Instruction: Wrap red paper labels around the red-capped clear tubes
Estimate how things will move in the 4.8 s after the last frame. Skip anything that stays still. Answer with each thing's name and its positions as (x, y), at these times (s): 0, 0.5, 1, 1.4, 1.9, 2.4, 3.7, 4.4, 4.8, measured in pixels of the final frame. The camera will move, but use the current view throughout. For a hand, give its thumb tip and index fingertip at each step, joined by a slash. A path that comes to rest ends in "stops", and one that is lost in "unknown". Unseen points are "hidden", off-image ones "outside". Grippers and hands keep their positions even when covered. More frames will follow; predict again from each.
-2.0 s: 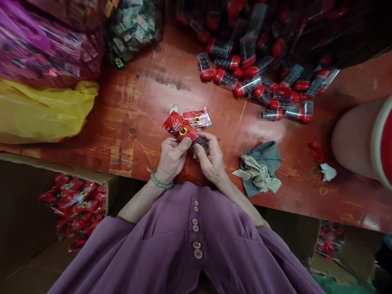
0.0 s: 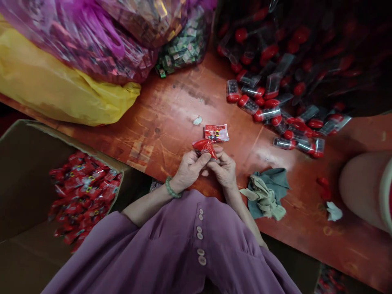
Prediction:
red printed label sleeve: hidden hidden hidden hidden hidden (221, 131) (227, 133) (229, 159) (227, 163)
red-capped clear tube: (284, 144) (284, 144) (284, 144) (284, 144) (284, 144) (271, 147) (251, 160) (247, 180) (240, 181)
right hand: (207, 162)/(210, 161) (207, 176)/(208, 174) (265, 197)/(271, 187) (272, 195)/(264, 200) (302, 147)/(300, 139) (284, 143)/(277, 142) (259, 163)/(259, 154) (254, 174)/(244, 166) (242, 172)/(234, 168)

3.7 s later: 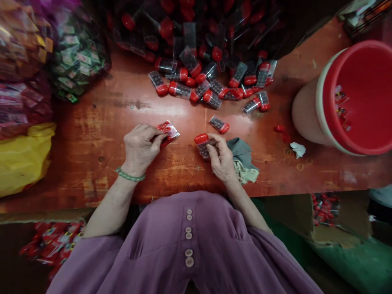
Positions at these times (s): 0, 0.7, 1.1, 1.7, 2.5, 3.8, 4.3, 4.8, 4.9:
red printed label sleeve: (167, 131) (177, 156) (178, 161) (183, 166) (184, 165) (166, 157) (160, 154) (158, 156) (156, 157)
red-capped clear tube: (203, 145) (202, 167) (198, 170) (196, 168) (196, 169) (189, 163) (186, 159) (184, 158) (182, 159)
left hand: (166, 133)/(165, 137) (182, 162)/(182, 160) (184, 170)/(185, 168) (185, 169)/(187, 167) (186, 169)/(188, 166) (178, 158)/(177, 156) (174, 156)/(175, 149) (171, 157)/(173, 145) (167, 158)/(170, 144)
right hand: (208, 145)/(206, 136) (200, 162)/(194, 156) (194, 163)/(189, 161) (190, 160)/(187, 161) (190, 161)/(187, 161) (178, 168)/(183, 162) (175, 166)/(176, 158) stops

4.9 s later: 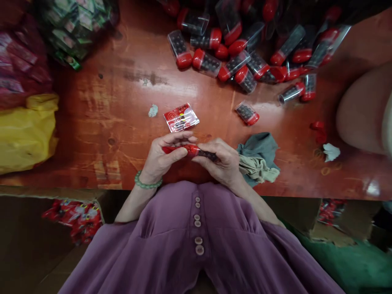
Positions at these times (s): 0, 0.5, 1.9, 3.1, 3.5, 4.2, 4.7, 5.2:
red printed label sleeve: (176, 149) (183, 152) (187, 145) (177, 131) (179, 127) (183, 127) (185, 130) (184, 134)
red-capped clear tube: (203, 153) (198, 154) (208, 146) (200, 143) stops
left hand: (188, 151)/(191, 134) (196, 158)/(198, 154) (189, 148)/(192, 144) (198, 132)/(194, 136) (194, 134)/(192, 140) (199, 137)/(194, 139) (202, 138)/(194, 137) (202, 138)/(194, 136)
right hand: (193, 160)/(193, 150) (194, 163)/(191, 156) (201, 148)/(198, 140) (192, 151)/(193, 134) (195, 148)/(195, 130) (196, 148)/(195, 126) (197, 148)/(197, 126) (197, 149)/(195, 130)

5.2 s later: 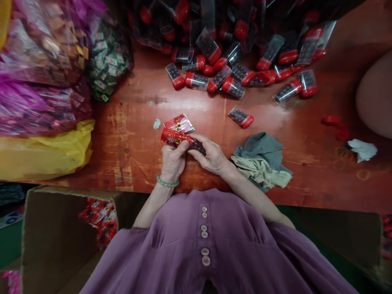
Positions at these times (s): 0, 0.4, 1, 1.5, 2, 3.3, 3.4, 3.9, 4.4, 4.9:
red printed label sleeve: (176, 138) (178, 139) (181, 140) (176, 133) (175, 137) (173, 143) (173, 145) (135, 179) hidden hidden
red-capped clear tube: (194, 145) (198, 142) (200, 143) (196, 140) (197, 143) (178, 145) (178, 148) (138, 179) hidden hidden
grey and beige cloth bundle: (261, 162) (261, 162) (261, 162) (261, 162) (261, 162) (261, 162) (261, 162) (261, 162) (251, 162) (259, 165)
left hand: (189, 140)/(186, 140) (192, 142)/(191, 139) (195, 143)/(194, 140) (187, 137)/(187, 136) (189, 140)/(192, 136) (178, 150)/(184, 151) (176, 152)/(184, 152) (145, 186)/(148, 180) (162, 225)/(170, 208) (253, 155)/(246, 154)
right hand: (190, 152)/(187, 135) (191, 150)/(189, 132) (191, 149)/(188, 135) (193, 146)/(192, 135) (192, 148)/(193, 144) (179, 156)/(184, 143) (179, 157)/(185, 146) (174, 179)/(172, 170) (259, 156)/(257, 146) (263, 149)/(270, 159)

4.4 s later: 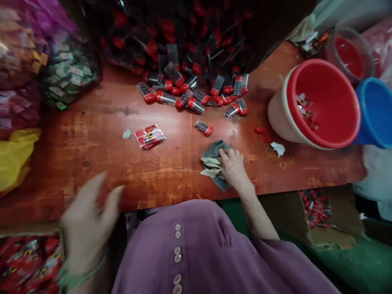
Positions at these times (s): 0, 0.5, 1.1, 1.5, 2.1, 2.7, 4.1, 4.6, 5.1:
red printed label sleeve: (150, 136) (150, 136) (150, 136) (148, 133) (150, 131) (151, 130) (156, 156) (159, 156) (155, 153)
red-capped clear tube: (204, 128) (204, 128) (193, 137) (188, 141) (183, 141) (187, 139) (178, 161) (176, 159) (173, 158)
left hand: (135, 233)/(143, 213) (216, 157)/(211, 158) (152, 147)/(153, 137) (148, 144)/(152, 142) (150, 141)/(152, 143) (147, 135)/(149, 140) (156, 162)/(161, 159) (163, 164)/(168, 159) (164, 166)/(158, 147)
right hand: (221, 158)/(218, 150) (223, 152)/(228, 160) (197, 147)/(191, 134) (189, 146)/(183, 138) (179, 148)/(180, 143) (181, 130)/(182, 131) (169, 155)/(164, 152) (166, 152)/(166, 152) (165, 150)/(165, 151)

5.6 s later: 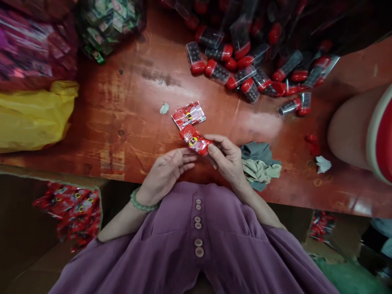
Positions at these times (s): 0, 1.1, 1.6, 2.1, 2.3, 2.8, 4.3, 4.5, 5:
red printed label sleeve: (195, 140) (182, 135) (184, 131) (190, 119) (189, 119) (187, 118) (186, 118) (186, 116) (178, 121)
red-capped clear tube: (207, 149) (201, 146) (203, 144) (208, 139) (204, 142) (201, 142) (198, 139) (196, 139) (190, 143)
left hand: (185, 151)/(192, 148) (193, 137)/(194, 141) (197, 133)/(196, 134) (203, 131)/(203, 132) (201, 132)/(202, 132) (197, 133)/(201, 132) (197, 134)/(192, 127) (194, 133)/(194, 130) (183, 144)/(190, 134)
right hand: (207, 145)/(202, 137) (191, 147)/(193, 139) (199, 149)/(199, 136) (203, 141)/(208, 130) (200, 146)/(197, 141) (197, 149)/(197, 143) (194, 143)/(193, 138) (194, 143)/(191, 143) (189, 150)/(187, 148)

